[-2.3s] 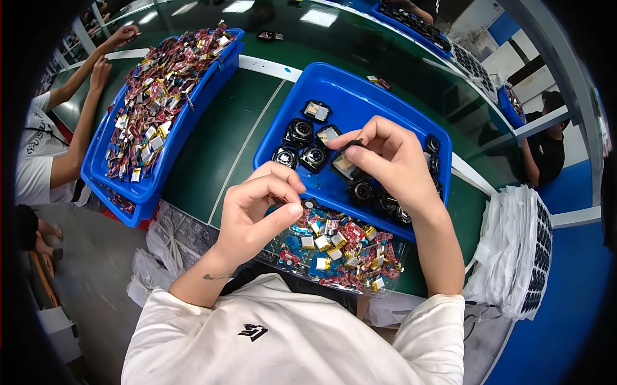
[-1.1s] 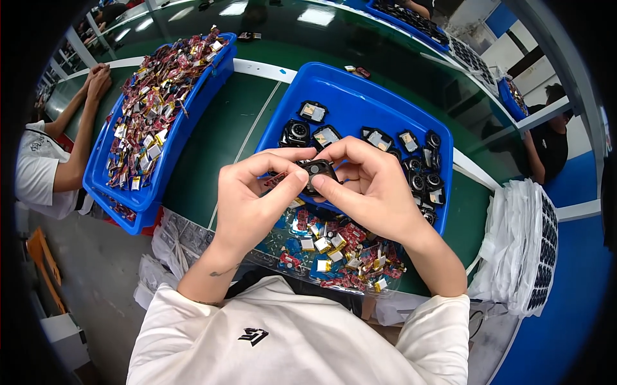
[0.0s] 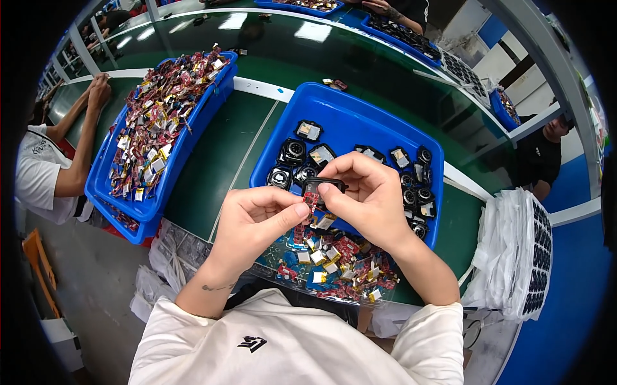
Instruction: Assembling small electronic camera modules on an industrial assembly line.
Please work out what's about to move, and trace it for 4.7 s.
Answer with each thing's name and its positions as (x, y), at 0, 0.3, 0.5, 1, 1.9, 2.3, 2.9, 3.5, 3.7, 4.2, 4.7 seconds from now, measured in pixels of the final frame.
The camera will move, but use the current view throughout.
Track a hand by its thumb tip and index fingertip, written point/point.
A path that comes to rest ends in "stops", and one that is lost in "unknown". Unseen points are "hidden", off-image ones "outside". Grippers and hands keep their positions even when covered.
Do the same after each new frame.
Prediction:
black camera housing: (325, 185) (322, 187) (319, 193) (376, 106) (411, 103) stops
red circuit board with battery: (311, 199) (308, 196) (308, 195) (376, 112) (415, 105) stops
black camera module with red board and battery: hidden hidden hidden hidden hidden hidden (431, 118) (362, 178) (363, 175) (365, 173) (350, 180)
left hand: (303, 208)/(305, 205) (301, 203)/(303, 201) (299, 196)/(290, 196) (294, 186)/(290, 184) (308, 189)/(307, 185) (317, 183)/(315, 178) (321, 167)/(318, 160) (318, 192)/(311, 182) (319, 192)/(313, 183) (317, 195)/(302, 171) (320, 199)/(311, 185)
right hand: (320, 188)/(321, 178) (318, 195)/(321, 180) (313, 204)/(322, 187) (384, 109)/(383, 110) (449, 82)/(452, 85) unknown

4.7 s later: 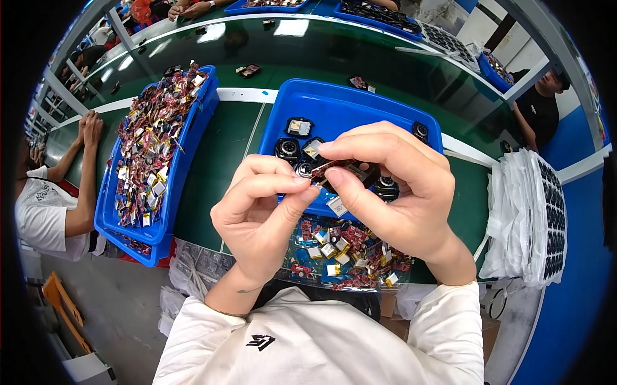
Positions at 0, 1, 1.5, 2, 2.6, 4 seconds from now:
black camera module with red board and battery: (339, 171) (333, 171) (331, 175) (330, 173) (394, 95) (397, 94)
left hand: (315, 195)/(302, 183) (312, 188)/(298, 172) (309, 189)/(298, 176) (304, 190)/(296, 180) (286, 198)/(286, 181) (329, 227)/(314, 201)
right hand: (340, 171)/(333, 150) (333, 173)/(325, 153) (330, 174)/(322, 155) (329, 178)/(322, 159) (395, 86)/(393, 77) (352, 218)/(351, 207)

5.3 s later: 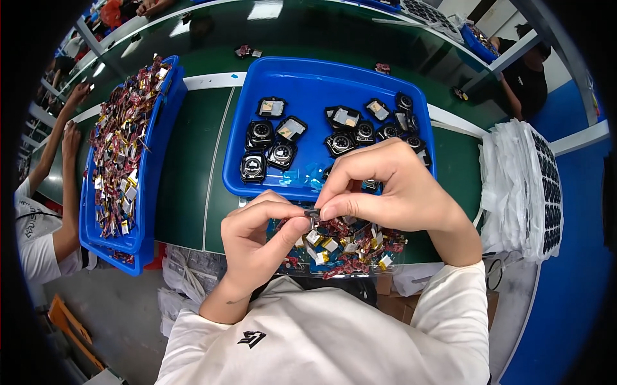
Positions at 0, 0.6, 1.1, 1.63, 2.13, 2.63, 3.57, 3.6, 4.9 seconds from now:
black camera housing: (344, 117) (344, 117) (343, 120) (321, 171) (309, 177) (302, 171) (320, 174) (321, 174) (348, 116)
red circuit board with battery: (310, 214) (302, 225) (278, 230) (268, 190) (271, 193) (285, 176) (308, 185) (308, 185) (348, 124)
left hand: (308, 224)/(306, 217) (303, 234)/(301, 230) (310, 229)/(305, 228) (299, 185)/(296, 181) (299, 185)/(297, 182) (306, 188)/(303, 178) (308, 199)/(302, 189) (306, 198)/(297, 187) (318, 215)/(321, 211)
right hand: (329, 209)/(327, 205) (328, 205)/(342, 197) (353, 123)/(366, 110) (324, 170)/(312, 156) (318, 188)/(299, 165) (322, 175)/(302, 160) (327, 184)/(319, 167) (327, 185)/(319, 168) (352, 120)/(349, 96)

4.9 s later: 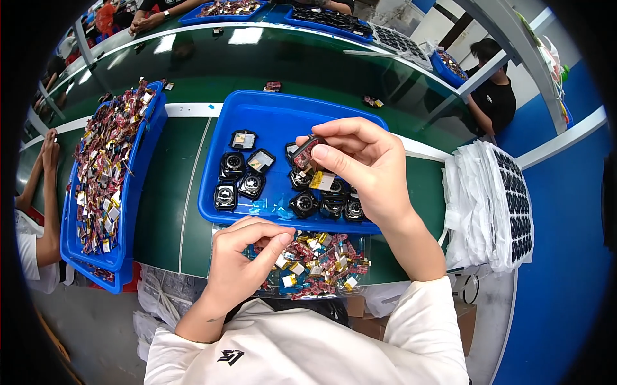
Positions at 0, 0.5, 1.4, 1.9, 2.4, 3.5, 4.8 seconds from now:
black camera housing: (308, 151) (343, 134) (439, 130) (426, 124) (377, 104) stops
red circuit board with battery: (308, 158) (344, 138) (438, 130) (424, 124) (368, 101) stops
red circuit board with battery: hidden hidden hidden hidden (261, 246) (261, 228) (246, 234)
left hand: (285, 239)/(288, 235) (270, 227)/(270, 239) (258, 243)/(244, 249) (243, 243)/(240, 235) (258, 250)/(253, 244) (250, 235)/(248, 235) (262, 236)/(259, 230)
right hand: (314, 153)/(312, 131) (353, 130)/(352, 120) (443, 129)/(446, 134) (441, 118)/(444, 119) (281, 235)/(276, 211) (269, 216)/(268, 213) (280, 227)/(272, 224)

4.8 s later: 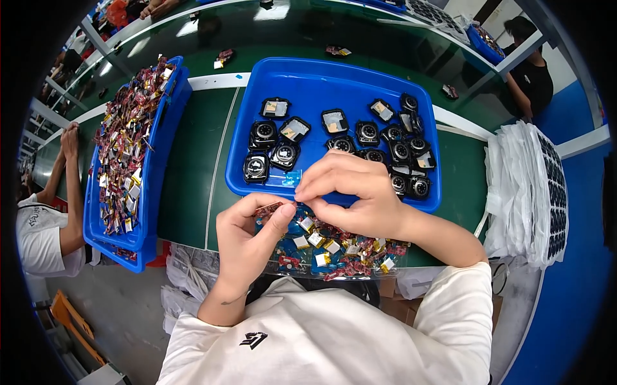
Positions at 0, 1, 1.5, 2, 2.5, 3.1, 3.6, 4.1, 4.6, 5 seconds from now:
black camera housing: (340, 146) (340, 146) (340, 146) (340, 146) (339, 149) (367, 143) (332, 171) (322, 172) (319, 172) (333, 166)
red circuit board with battery: (275, 208) (282, 223) (265, 226) (252, 213) (244, 215) (251, 217) (247, 204) (290, 181) (287, 177) (313, 166)
left hand: (293, 209)/(289, 203) (307, 217)/(311, 213) (291, 215)/(296, 208) (271, 207)/(273, 203) (271, 205)/(272, 200) (291, 208)/(293, 202) (298, 194)/(298, 187) (307, 176)/(305, 168) (306, 172)/(302, 163) (310, 173)/(307, 171)
right hand: (313, 200)/(304, 197) (317, 206)/(318, 209) (320, 226)/(304, 222) (308, 238)/(295, 234) (345, 162)/(337, 144) (358, 158)/(372, 149) (332, 169)/(324, 145) (325, 183)/(308, 157) (324, 178)/(305, 155) (335, 162)/(324, 146)

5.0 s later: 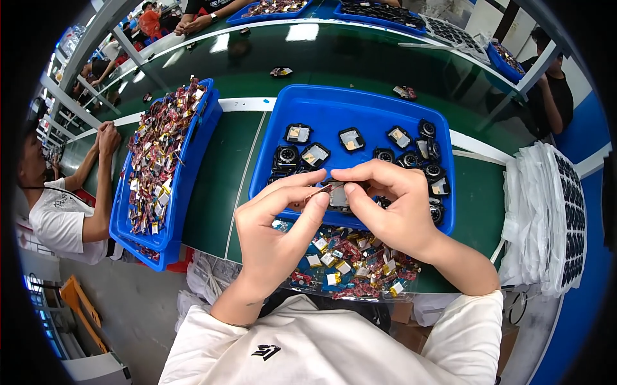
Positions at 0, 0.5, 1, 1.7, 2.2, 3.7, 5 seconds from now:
black camera housing: (339, 193) (346, 187) (337, 195) (475, 113) (485, 126) (438, 105) (438, 105)
red circuit board with battery: (316, 193) (329, 198) (323, 197) (473, 113) (484, 127) (439, 107) (439, 107)
left hand: (322, 198)/(320, 195) (328, 211)/(330, 214) (330, 203)/(323, 193) (344, 246)/(344, 244) (360, 280)/(359, 263) (328, 226)/(324, 213) (325, 239)/(326, 212)
right hand: (346, 188)/(336, 173) (345, 191)/(343, 176) (342, 200)/(335, 176) (483, 108)/(483, 106) (491, 124)/(493, 126) (341, 218)/(335, 208) (340, 223)/(337, 215)

